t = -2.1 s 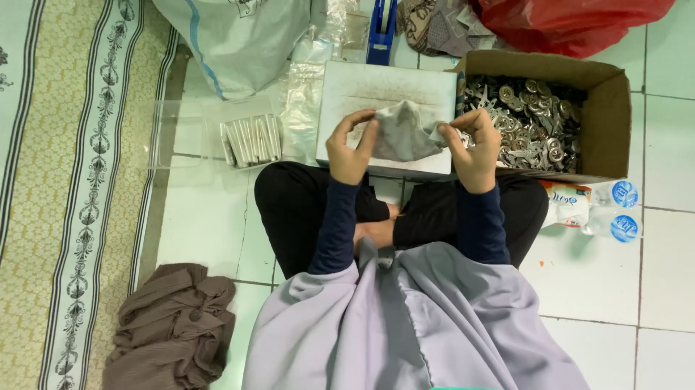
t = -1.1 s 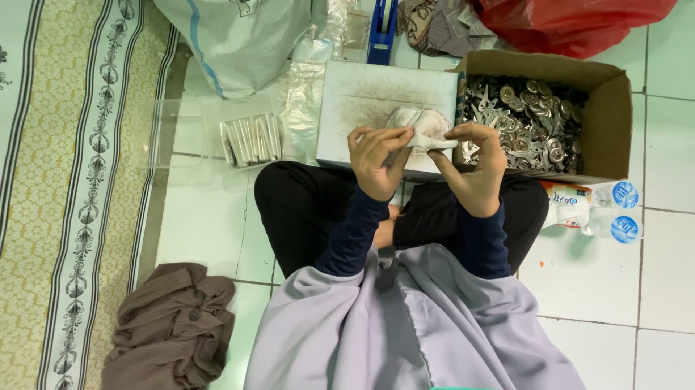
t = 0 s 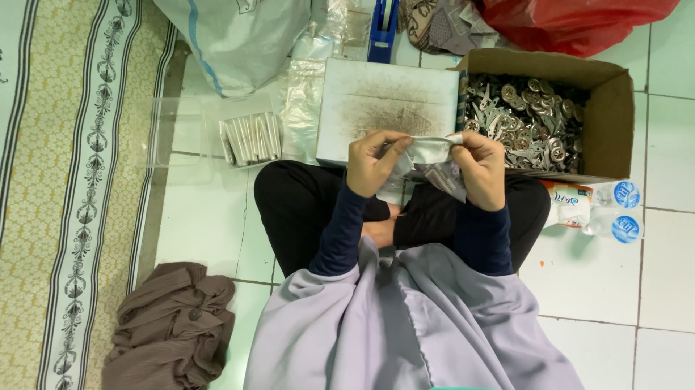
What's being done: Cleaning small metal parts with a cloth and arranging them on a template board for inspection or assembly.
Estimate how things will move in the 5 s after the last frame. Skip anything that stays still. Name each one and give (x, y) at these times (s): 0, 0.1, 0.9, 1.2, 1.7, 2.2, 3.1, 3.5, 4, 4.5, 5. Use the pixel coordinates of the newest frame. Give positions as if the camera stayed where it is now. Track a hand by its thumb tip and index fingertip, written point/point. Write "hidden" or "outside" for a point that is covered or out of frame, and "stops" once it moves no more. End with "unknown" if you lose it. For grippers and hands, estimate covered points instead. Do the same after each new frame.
grey patterned cloth: (431, 163) (431, 165) (419, 168) (420, 159) (417, 179) (418, 172) (416, 156) (424, 152) (425, 168) (406, 142) (425, 128)
left hand: (410, 139)/(410, 139) (413, 142)/(413, 142) (420, 148)/(420, 139) (424, 155)/(417, 146) (413, 154)/(411, 145) (402, 149)/(419, 141) (418, 153)/(411, 140) (363, 146)/(402, 124) (423, 155)/(423, 144) (406, 149)/(384, 163) (412, 153)/(399, 148)
right hand: (450, 147)/(444, 145) (457, 149)/(447, 141) (424, 142)/(431, 136) (424, 143)/(431, 137) (423, 147)/(429, 140) (431, 142)/(437, 136) (430, 140)/(436, 135) (450, 133)/(452, 126) (434, 144)/(438, 138) (427, 148)/(430, 143) (456, 139)/(459, 139)

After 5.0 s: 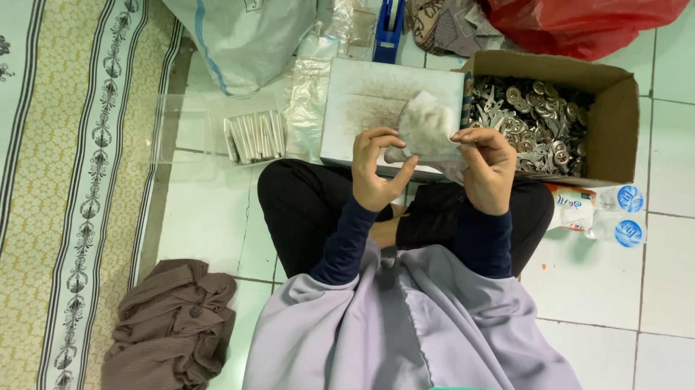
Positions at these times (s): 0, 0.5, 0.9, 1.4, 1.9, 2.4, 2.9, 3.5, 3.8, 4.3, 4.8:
grey patterned cloth: (429, 130) (425, 169) (417, 156) (409, 146) (414, 174) (407, 168) (402, 172) (403, 182) (397, 197) (395, 185) (398, 181)
left hand: (415, 154)/(402, 149) (418, 155)/(416, 150) (407, 151)/(404, 144) (406, 155)/(401, 131) (422, 166)/(415, 149) (380, 142)/(390, 147) (395, 146)/(400, 152) (397, 148)/(399, 152) (397, 158)/(400, 164) (390, 149)/(392, 152) (397, 162)/(392, 157)
right hand: (460, 141)/(463, 142) (440, 142)/(451, 141) (439, 145)/(465, 136) (488, 148)/(458, 120) (416, 159)/(432, 135) (425, 160)/(458, 167) (407, 162)/(422, 147) (401, 163)/(416, 150) (403, 175)/(406, 166) (398, 169)/(395, 161) (405, 173)/(394, 162)

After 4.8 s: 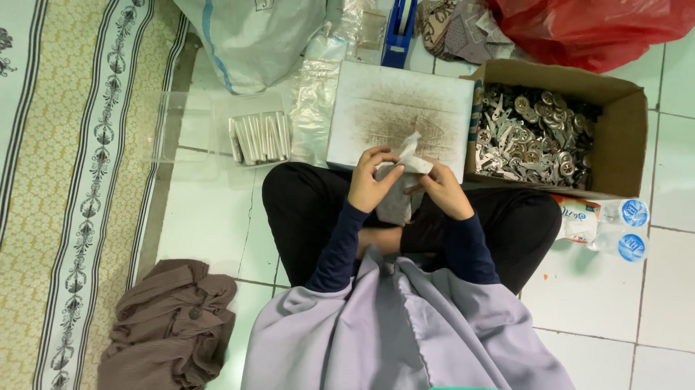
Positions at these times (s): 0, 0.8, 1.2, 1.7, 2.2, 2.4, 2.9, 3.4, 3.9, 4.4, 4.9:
grey patterned cloth: (401, 184) (456, 37) stops
round metal disc: hidden hidden hidden hidden hidden hidden hidden (514, 127) (519, 126) (520, 125) (478, 142)
round metal disc: hidden hidden hidden hidden hidden hidden (490, 130) (494, 129) (494, 121) (504, 127) (451, 145)
left hand: (403, 167)/(398, 161) (407, 144)/(402, 134) (463, 153)/(458, 143) (484, 167)/(491, 142) (480, 161)/(487, 149) (481, 159)/(486, 150) (499, 126)/(501, 114) (504, 126)/(505, 117) (501, 120)/(495, 119) (520, 138)/(518, 130) (469, 147)/(466, 136)
right hand: (410, 179)/(400, 167) (461, 74)/(466, 59) (492, 132)/(495, 124) (506, 159)/(519, 150) (500, 161)/(503, 152) (496, 161)/(500, 154) (515, 130)/(512, 130) (524, 124)/(522, 121) (521, 123)/(526, 120) (524, 124)/(523, 118) (477, 146)/(481, 138)

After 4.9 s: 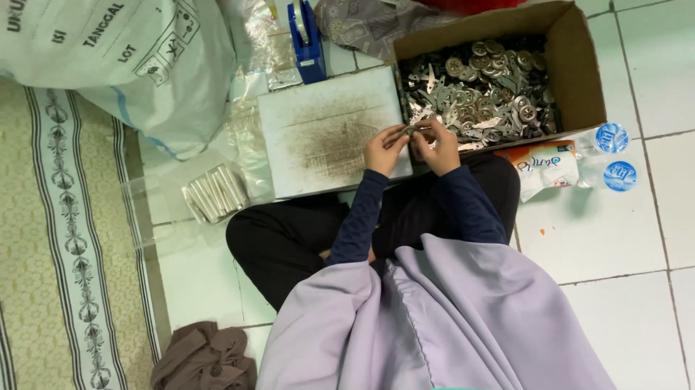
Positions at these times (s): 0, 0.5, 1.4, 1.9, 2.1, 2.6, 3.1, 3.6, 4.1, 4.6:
round metal disc: (414, 128) (384, 138) (382, 150) (379, 154) stops
round metal disc: (400, 133) (359, 152) (366, 149) (364, 156) (369, 156) (358, 157) stops
round metal disc: hidden hidden hidden hidden hidden hidden hidden (450, 98) (453, 80) (441, 84)
left hand: (408, 135)/(403, 124) (354, 150)/(351, 145) (369, 152)/(361, 144) (367, 160)/(359, 151) (373, 146)/(369, 137) (460, 116)/(458, 98) (454, 127)/(454, 104) (455, 108)/(448, 88) (458, 82)/(452, 71) (448, 82)/(448, 77)
right hand: (412, 134)/(413, 124) (390, 138)/(388, 130) (382, 147)/(377, 141) (379, 151)/(374, 142) (385, 139)/(382, 127) (466, 102)/(472, 92) (467, 117)/(481, 91) (472, 105)/(474, 104) (474, 74)/(480, 75) (468, 75)/(469, 73)

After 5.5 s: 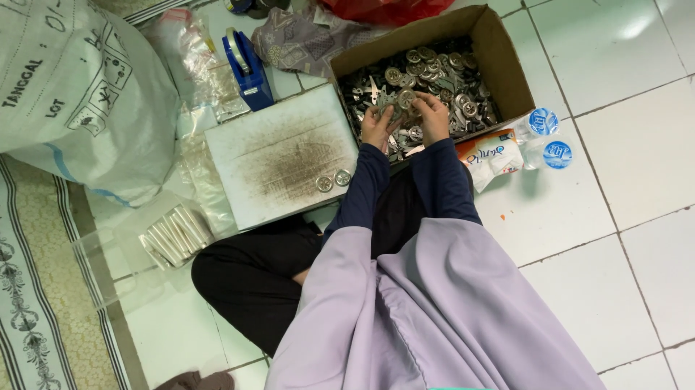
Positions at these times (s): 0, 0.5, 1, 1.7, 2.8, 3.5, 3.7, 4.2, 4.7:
round metal disc: (381, 112) (385, 107) (379, 111) (359, 126) (300, 196) stops
round metal disc: hidden hidden hidden (351, 130) hidden hidden hidden (279, 175) (297, 172)
round metal disc: (407, 100) (404, 104) (393, 105) (381, 121) (344, 157) (346, 155) (346, 155) (345, 157) (336, 164)
left hand: (392, 106)/(384, 109) (383, 106)/(384, 92) (386, 106)/(380, 95) (355, 127)/(354, 119) (309, 195)/(303, 193) (310, 199)/(305, 194) (305, 197)/(303, 192) (274, 173)/(281, 170) (304, 180)/(300, 175)
right hand: (412, 99)/(412, 93) (411, 99)/(410, 94) (403, 92)/(398, 93) (379, 120)/(382, 119) (338, 163)/(342, 160) (341, 161)/(343, 158) (340, 161)/(342, 158) (339, 161)/(341, 159) (331, 170)/(332, 165)

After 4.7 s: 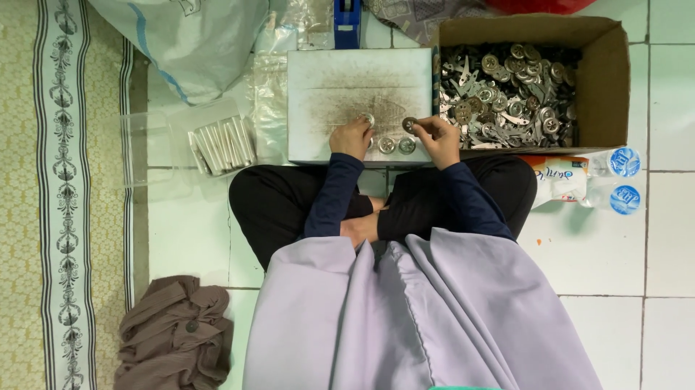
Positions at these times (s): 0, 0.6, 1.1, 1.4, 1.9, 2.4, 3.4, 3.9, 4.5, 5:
round metal disc: (410, 125) (397, 127) (390, 125) stops
left hand: (373, 129)/(370, 124) (366, 128)/(368, 124) (365, 127)/(369, 123) (364, 131)/(370, 119) (466, 114)/(471, 99) (455, 119)/(459, 105) (489, 83)/(484, 81) (481, 80)/(479, 82) (486, 82)/(475, 90) (482, 77)/(475, 77)
right hand: (413, 124)/(415, 121) (400, 125)/(399, 119) (392, 123)/(393, 117) (421, 113)/(420, 102) (481, 115)/(487, 112) (473, 112)/(480, 98) (505, 77)/(504, 77) stops

